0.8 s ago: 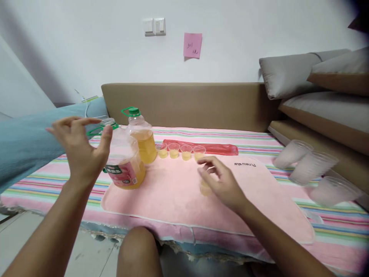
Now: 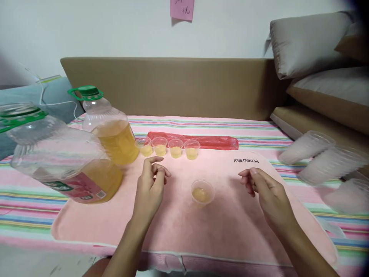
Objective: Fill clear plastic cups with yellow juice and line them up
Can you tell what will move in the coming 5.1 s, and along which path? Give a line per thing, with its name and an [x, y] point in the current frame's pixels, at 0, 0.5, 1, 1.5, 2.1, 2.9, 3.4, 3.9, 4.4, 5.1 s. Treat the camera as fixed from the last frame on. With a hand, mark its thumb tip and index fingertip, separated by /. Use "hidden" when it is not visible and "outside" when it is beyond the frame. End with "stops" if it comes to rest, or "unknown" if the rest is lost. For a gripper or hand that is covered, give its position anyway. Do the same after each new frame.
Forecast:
clear plastic cup with juice: [202, 192] [202, 192] [202, 192] [202, 192] [204, 191] [220, 173] [213, 149] [210, 151] [209, 153] [208, 153]
left hand: [162, 168]/[162, 161] [170, 177]/[167, 173] [176, 165]/[173, 163] [173, 162]/[169, 161] [174, 165]/[171, 162] [169, 161]/[167, 158] [164, 161]/[162, 158] stops
right hand: [251, 168]/[240, 176] [252, 171]/[241, 177] [252, 171]/[242, 170] [204, 205]/[223, 186] [195, 202]/[215, 193] [216, 172]/[236, 167] [207, 148]/[226, 145] [205, 149]/[223, 146] [206, 153]/[222, 148] [205, 153]/[221, 147]

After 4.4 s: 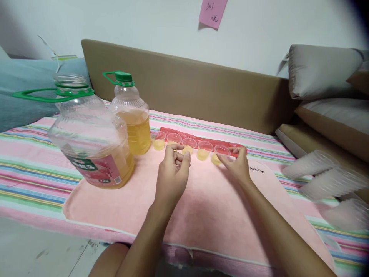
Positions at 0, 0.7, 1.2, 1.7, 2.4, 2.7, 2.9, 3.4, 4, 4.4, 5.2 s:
short stack of clear plastic cups: [347, 215] [347, 215] [347, 215] [347, 215] [347, 215] [347, 215] [347, 215] [352, 208] [324, 195] [248, 184] [228, 195]
left hand: [189, 153]/[185, 151] [189, 153]/[185, 151] [200, 160]/[196, 171] [238, 201]/[225, 210] [243, 211]/[230, 220] [241, 209]/[228, 217] [240, 208]/[226, 216] [240, 208]/[227, 217] [244, 213]/[236, 210] [240, 198]/[228, 175] [238, 212]/[233, 183]
right hand: [219, 154]/[234, 152] [219, 155]/[234, 151] [249, 192]/[250, 208] [272, 215]/[272, 228] outside [368, 216]/outside [350, 211]/outside [340, 209]/outside [332, 204]/outside [259, 195]/[278, 180] [241, 207]/[253, 197]

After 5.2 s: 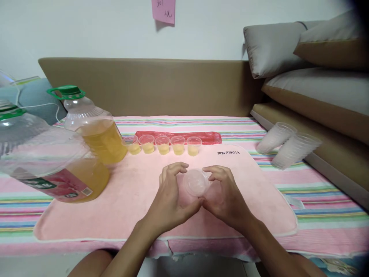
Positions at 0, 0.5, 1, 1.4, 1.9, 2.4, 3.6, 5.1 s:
short stack of clear plastic cups: [195, 185] [193, 189] [193, 189] [193, 190] [193, 191] [194, 190] [217, 208] [212, 194]
empty clear plastic cup: hidden hidden hidden hidden hidden hidden [198, 211] [179, 189]
left hand: [199, 198]/[188, 173] [188, 200]/[191, 187] [186, 200]/[190, 188] [187, 201]/[190, 186] [186, 202]/[190, 186] [189, 203]/[186, 182] [197, 237]/[198, 196] [178, 204]/[162, 175]
right hand: [203, 193]/[208, 181] [203, 195]/[203, 188] [203, 196]/[202, 189] [203, 197]/[202, 190] [202, 198]/[202, 191] [198, 202]/[204, 180] [211, 237]/[196, 190] [214, 214]/[207, 183]

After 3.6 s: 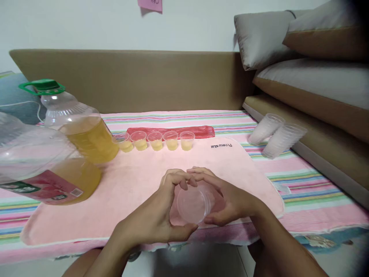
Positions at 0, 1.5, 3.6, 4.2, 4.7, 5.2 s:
short stack of clear plastic cups: [209, 200] [204, 186] hidden [290, 163] stops
empty clear plastic cup: [190, 204] [170, 184] [179, 182] stops
left hand: [189, 229]/[189, 190] [170, 199]/[152, 171] [159, 158]/[158, 170] [149, 164]/[144, 156] [136, 165]/[137, 162] [140, 167]/[140, 163]
right hand: [204, 227]/[189, 184] [206, 205]/[199, 177] unknown

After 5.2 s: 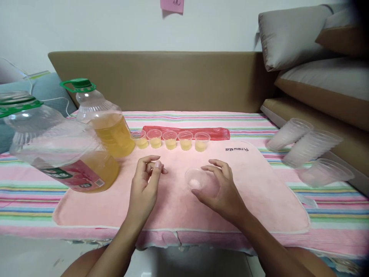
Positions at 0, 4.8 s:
empty clear plastic cup: [195, 180] [193, 194]

